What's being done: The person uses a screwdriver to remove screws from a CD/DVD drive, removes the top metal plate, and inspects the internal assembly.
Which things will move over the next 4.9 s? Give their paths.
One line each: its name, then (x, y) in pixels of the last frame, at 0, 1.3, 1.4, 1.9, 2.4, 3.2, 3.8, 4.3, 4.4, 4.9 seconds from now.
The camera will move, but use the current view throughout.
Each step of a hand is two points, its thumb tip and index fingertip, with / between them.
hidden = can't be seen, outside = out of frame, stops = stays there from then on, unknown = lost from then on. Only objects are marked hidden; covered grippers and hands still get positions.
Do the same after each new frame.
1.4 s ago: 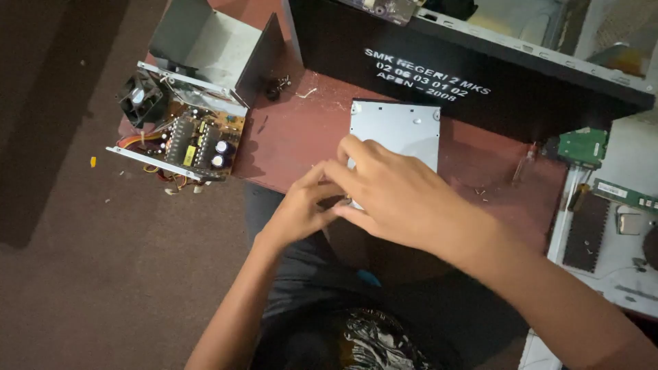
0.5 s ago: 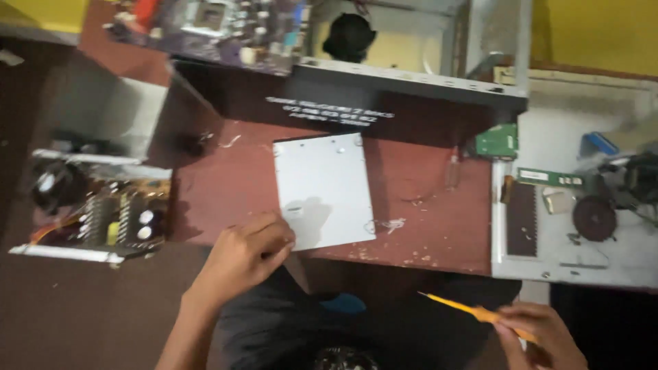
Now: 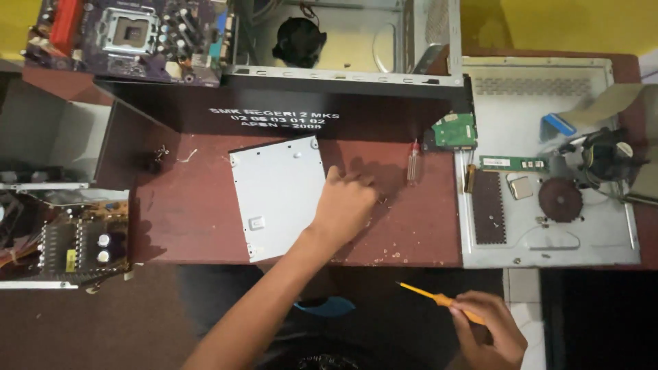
orange screwdriver with red cap: (449, 303) (435, 233) stops
silver metal drive cover plate: (280, 198) (274, 198) (273, 199) (273, 199) (274, 199) (193, 229) (179, 225) (196, 224) stops
left hand: (361, 198)/(370, 194) (292, 254)/(294, 214) (292, 254)/(293, 214) (293, 255)/(292, 217) (290, 261)/(287, 216) (172, 278)/(161, 263) (194, 268)/(216, 279) (292, 270)/(269, 228) (303, 264)/(290, 214) (302, 253)/(289, 215)
right hand: (456, 300)/(452, 303) (421, 259)/(419, 248) (405, 262)/(404, 250) (320, 251)/(330, 221) (322, 249)/(327, 228) (325, 253)/(330, 225) (323, 251)/(329, 224) (319, 239)/(331, 215) (312, 227)/(326, 208) (309, 230)/(323, 209)

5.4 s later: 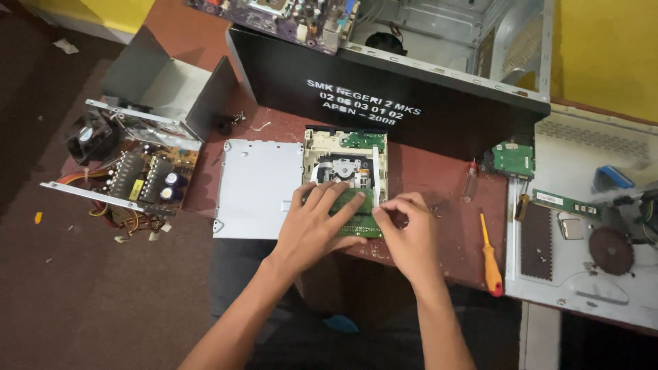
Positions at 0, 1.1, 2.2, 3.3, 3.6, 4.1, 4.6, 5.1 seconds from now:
orange screwdriver with red cap: (489, 258) (489, 258) (489, 258) (489, 258) (489, 258) (489, 258) (497, 256) (464, 222)
green drive circuit board: (350, 213) hidden (244, 201) (264, 197) stops
CD/DVD drive body: (344, 182) (344, 182) (344, 182) (344, 182) (344, 182) (368, 203) stops
left hand: (364, 239)/(364, 197) (360, 236)/(352, 210) (216, 185)/(241, 192) (351, 204)/(347, 182) (359, 225)/(356, 201) (366, 185)/(365, 174) (367, 222)/(367, 204) (375, 233)/(363, 206)
right hand: (376, 207)/(378, 209) (303, 185)/(302, 163) (429, 238)/(429, 221) (393, 245)/(395, 248) (396, 269)/(399, 257) (500, 288)/(519, 273) (496, 278)/(511, 271) (483, 222)/(486, 212)

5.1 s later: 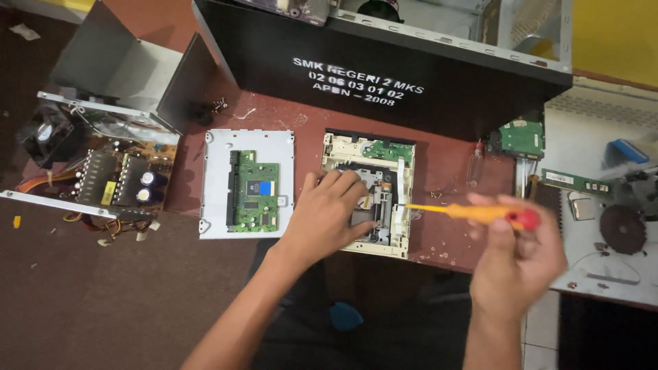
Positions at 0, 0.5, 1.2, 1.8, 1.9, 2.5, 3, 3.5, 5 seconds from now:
orange screwdriver with red cap: (475, 213) (412, 166) (406, 156) (406, 154) (406, 154) (399, 154) (394, 154) (394, 159) (462, 195)
left hand: (375, 225)/(361, 197) (365, 223)/(364, 199) (365, 220)/(364, 197) (386, 181)/(389, 173) (393, 179)/(398, 176) (394, 182)/(373, 176) (394, 181)/(383, 173) (372, 181)/(371, 179) (384, 180)/(406, 175)
right hand: (496, 212)/(499, 201) (414, 159)/(420, 148) (389, 146)/(419, 150) (391, 160)/(417, 153) (397, 162)/(414, 152) (376, 164)/(386, 159) (392, 161)/(394, 147) (403, 174)/(385, 146) (460, 192)/(481, 182)

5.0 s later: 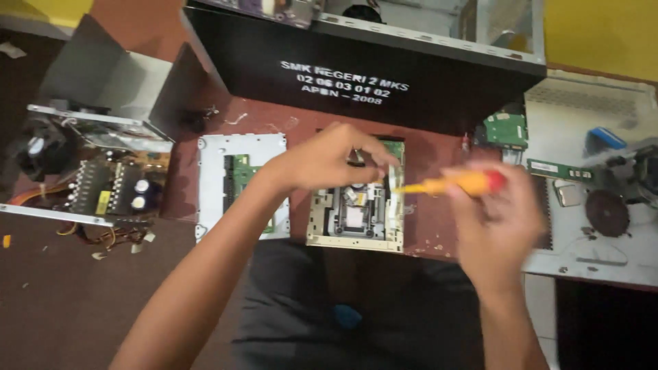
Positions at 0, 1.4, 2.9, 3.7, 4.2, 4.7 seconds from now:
orange screwdriver with red cap: (452, 184) (358, 143) hidden (592, 326) (519, 249) (347, 147)
left hand: (377, 174)/(398, 169) (356, 165)/(363, 164) (354, 171)/(347, 166) (433, 184)/(430, 188) (408, 157)/(410, 158) (340, 174)/(320, 178)
right hand: (450, 181)/(469, 170) (361, 155)/(344, 135) (367, 143)/(372, 120) (602, 338)/(613, 338) (517, 247)/(569, 229) (341, 153)/(350, 129)

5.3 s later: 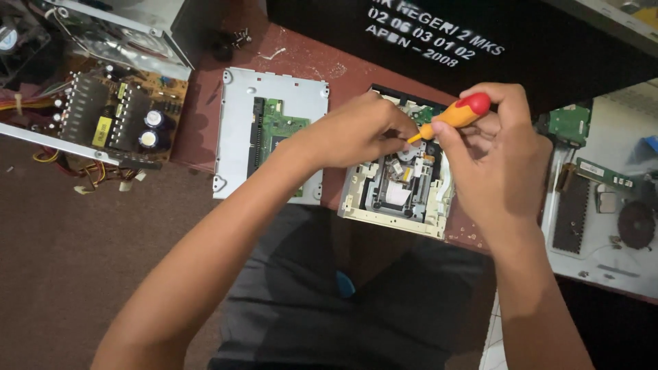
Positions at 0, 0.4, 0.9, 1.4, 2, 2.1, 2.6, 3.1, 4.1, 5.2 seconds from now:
orange screwdriver with red cap: (449, 118) (435, 141) (430, 133) (425, 125) (419, 125) (419, 130) (431, 147) (444, 166) (531, 224) (489, 226)
left hand: (409, 145)/(396, 152) (413, 153)/(382, 154) (407, 151)/(397, 158) (420, 152)/(410, 150) (427, 149)/(394, 143) (399, 153)/(397, 144) (390, 156)/(388, 142) (397, 158)/(398, 156) (443, 133)/(453, 136) (401, 159)/(410, 153)
right hand: (431, 123)/(465, 100) (435, 158)/(416, 155) (448, 154)/(406, 139) (421, 132)/(438, 112) (436, 121)/(442, 113) (463, 147)/(426, 137) (435, 157)/(422, 126) (513, 182)/(470, 179) (538, 247)/(539, 236) (425, 155)/(435, 140)

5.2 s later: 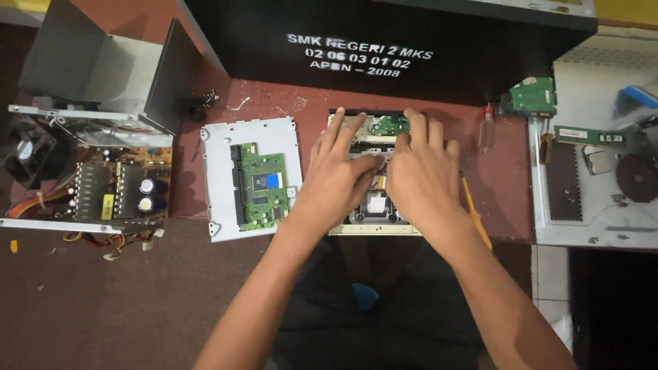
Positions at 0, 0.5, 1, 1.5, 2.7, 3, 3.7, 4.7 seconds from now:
left hand: (375, 172)/(382, 164) (368, 173)/(374, 156) (368, 168)/(357, 168) (370, 168)/(357, 162) (382, 172)/(363, 162) (377, 165)/(367, 164) (381, 176)/(355, 167) (378, 172)/(353, 164)
right hand: (398, 162)/(405, 146) (471, 201)/(484, 194) (453, 242)/(449, 240) (456, 250)/(453, 247) (454, 251)/(451, 245) stops

